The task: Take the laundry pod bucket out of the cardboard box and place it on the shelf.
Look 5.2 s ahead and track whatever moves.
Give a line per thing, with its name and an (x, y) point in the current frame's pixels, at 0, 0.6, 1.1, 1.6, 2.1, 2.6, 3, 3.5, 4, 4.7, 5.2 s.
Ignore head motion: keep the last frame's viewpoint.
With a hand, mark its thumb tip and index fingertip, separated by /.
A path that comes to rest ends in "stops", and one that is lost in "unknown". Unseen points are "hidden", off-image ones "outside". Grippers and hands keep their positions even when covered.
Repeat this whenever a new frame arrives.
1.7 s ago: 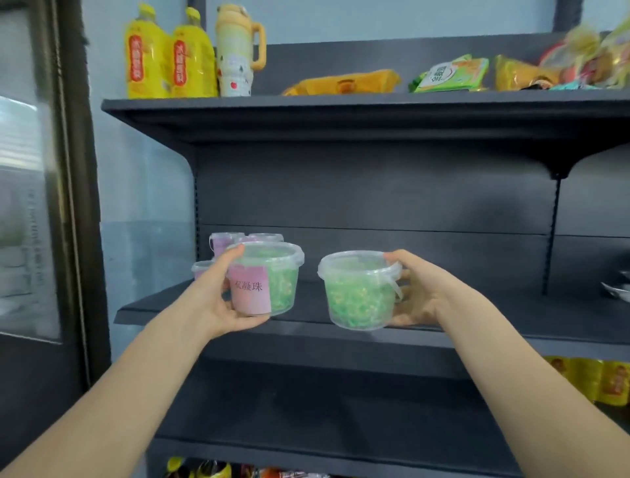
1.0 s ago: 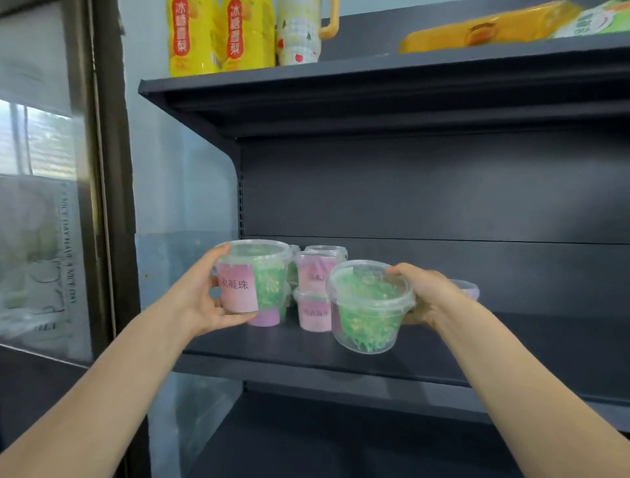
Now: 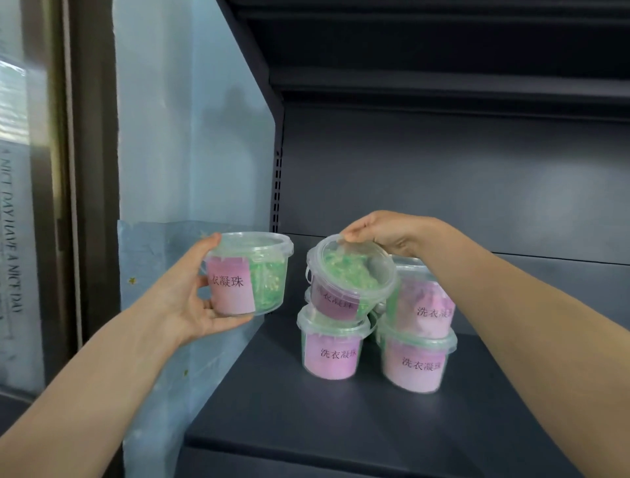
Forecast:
green laundry pod bucket: (247, 273) (253, 282) (256, 286) (261, 282) (267, 281) (371, 292) (593, 381) (542, 351) (477, 327) (467, 326) (471, 327)
green laundry pod bucket: (349, 279) (336, 292) (332, 293) (334, 293) (336, 293) stops
left hand: (229, 240)/(233, 273) (238, 251)/(240, 284) (239, 252)/(242, 285) (246, 249)/(249, 284) (253, 247)/(257, 284) (363, 247)/(351, 292) (622, 334)/(564, 365) (550, 318)/(524, 338) (486, 298)/(465, 315) (480, 317)/(438, 311) (488, 321)/(477, 309)
right hand: (343, 242)/(335, 247) (327, 259)/(325, 257) (323, 283)/(320, 265) (339, 288)/(329, 276) (340, 288)/(331, 272) (470, 320)/(453, 301) outside (610, 424)/(596, 405) (551, 394)/(538, 384) (548, 393)/(536, 383) (546, 391)/(534, 381)

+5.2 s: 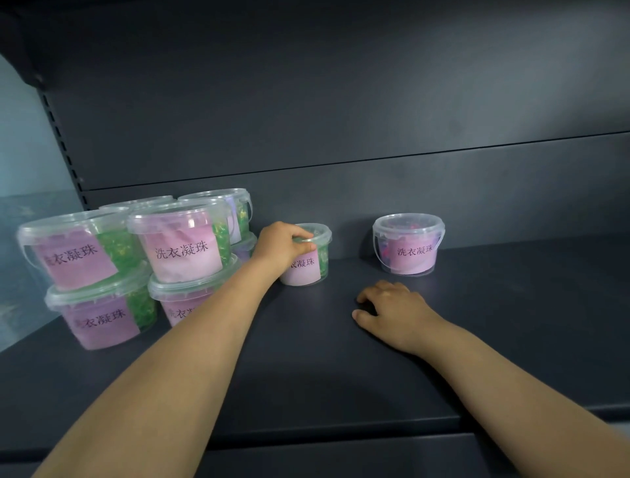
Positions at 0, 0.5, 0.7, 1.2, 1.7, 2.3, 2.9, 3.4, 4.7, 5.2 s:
left hand: (314, 244)/(309, 233) (304, 244)/(301, 233) (303, 244)/(302, 233) (307, 250)/(308, 231) outside/(287, 370) unknown
right hand: (350, 308)/(355, 298) (350, 308)/(354, 298) (350, 309)/(355, 297) (377, 316)/(387, 303) outside/(580, 392) unknown

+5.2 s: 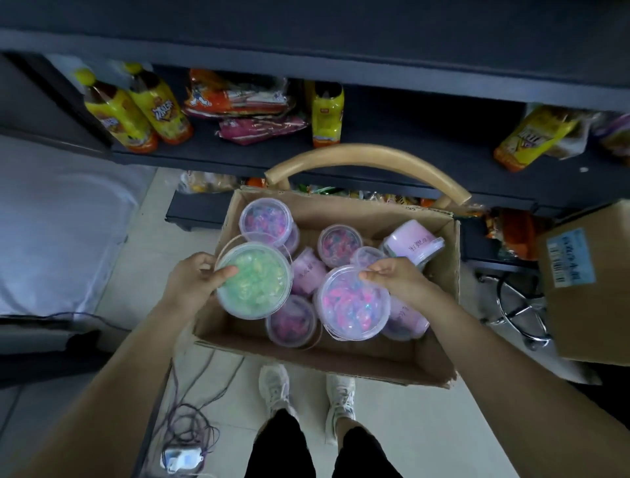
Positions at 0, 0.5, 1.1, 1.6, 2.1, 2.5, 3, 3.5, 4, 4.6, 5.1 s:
green laundry pod bucket: (253, 281) (28, 152) hidden hidden hidden hidden hidden outside outside outside outside
pink and purple laundry pod bucket: (353, 303) (253, 210) hidden hidden hidden hidden outside outside outside outside outside
left hand: (237, 266)/(223, 269) outside unknown
right hand: (357, 275)/(364, 280) (281, 147)/(315, 180) unknown

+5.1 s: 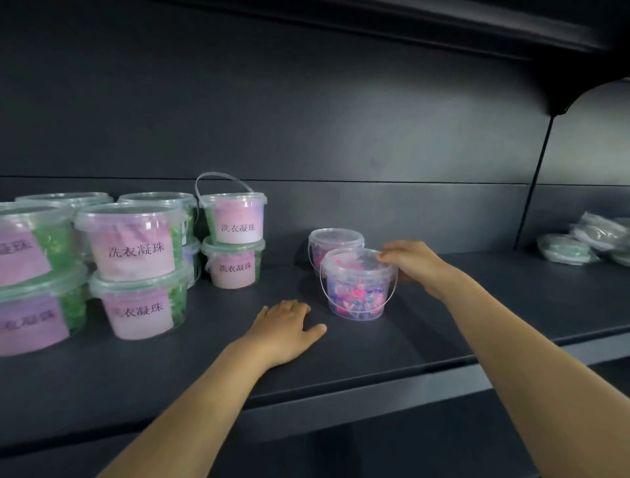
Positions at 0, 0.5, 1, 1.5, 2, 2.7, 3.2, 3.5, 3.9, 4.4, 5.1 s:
pink and purple laundry pod bucket: (358, 284) (358, 283) (351, 287) (345, 284) (347, 284) (348, 277) (356, 277) stops
left hand: (324, 324)/(308, 304) (324, 321)/(301, 303) (325, 323)/(299, 305) (325, 323)/(299, 304) (326, 321)/(301, 302) (325, 321)/(300, 303) (325, 322)/(299, 303) (326, 322)/(299, 304) (317, 330)/(295, 322) (340, 419)/(289, 383) unknown
right hand: (376, 258)/(375, 255) (369, 262)/(366, 265) (372, 265)/(378, 274) (346, 274)/(354, 268) (361, 275)/(364, 267) (347, 273)/(355, 258) (358, 272)/(364, 257) (359, 275)/(364, 258) (376, 288)/(381, 265) (577, 380)/(533, 309) unknown

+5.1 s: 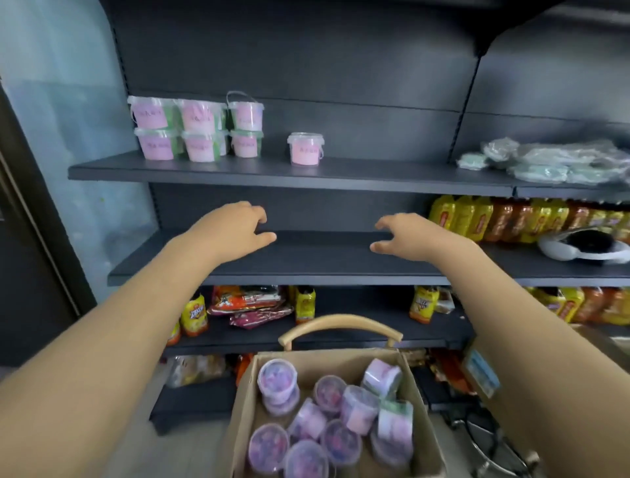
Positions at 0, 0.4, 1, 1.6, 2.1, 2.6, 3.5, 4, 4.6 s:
pink and purple laundry pod bucket: (359, 409) (359, 409) (359, 409) (362, 406) (347, 399) (314, 340) (208, 188) (193, 153) (196, 147)
green laundry pod bucket: (395, 422) (395, 422) (396, 414) (393, 422) (394, 416) (382, 342) (304, 201) (279, 158) (247, 139)
left hand: (277, 231)/(266, 215) (319, 332)/(308, 319) (340, 408)/(327, 408) (360, 393)/(345, 403) (343, 388)/(332, 397) (304, 330)/(291, 329) (184, 167)/(186, 182) (174, 134)/(174, 150) (182, 129)/(186, 144)
right hand: (368, 243)/(374, 222) (393, 336)/(394, 323) (410, 423)/(395, 404) (404, 425)/(388, 406) (398, 407)/(392, 398) (380, 322)/(382, 332) (312, 171)/(315, 188) (284, 131)/(290, 143) (252, 121)/(260, 128)

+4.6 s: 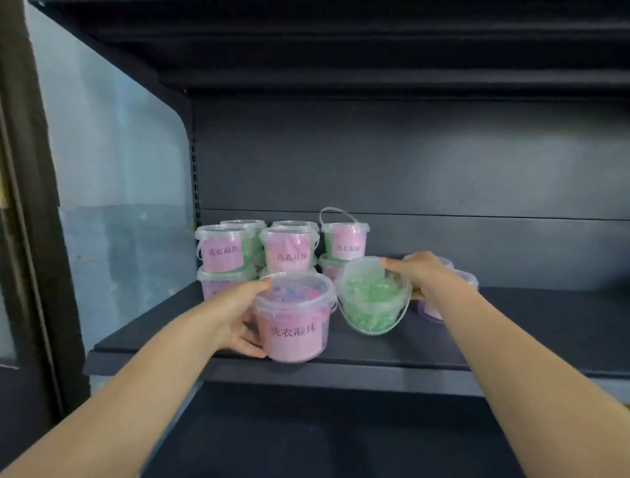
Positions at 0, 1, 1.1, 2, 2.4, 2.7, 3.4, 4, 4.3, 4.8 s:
pink and purple laundry pod bucket: (293, 316) (283, 313) (281, 314) (281, 308) (279, 307) (281, 309) (320, 315) (400, 279) (407, 239) (431, 231)
green laundry pod bucket: (373, 295) (347, 296) (347, 295) (346, 291) (343, 291) (346, 291) (361, 292) stops
left hand: (273, 286)/(272, 302) (266, 285)/(270, 297) (265, 286)/(269, 298) (264, 280)/(268, 292) (263, 280)/(267, 293) (264, 282)/(268, 292) (300, 283)/(300, 298) (379, 251)/(372, 273) (394, 216)/(388, 234) (422, 212)/(413, 228)
right hand: (376, 262)/(388, 273) (324, 276)/(334, 282) (328, 280)/(334, 283) (346, 289)/(344, 279) (339, 283)/(348, 279) (347, 283)/(350, 277) (377, 276)/(379, 275) (482, 298)/(475, 295) (474, 264)/(473, 267) (452, 221)/(454, 219)

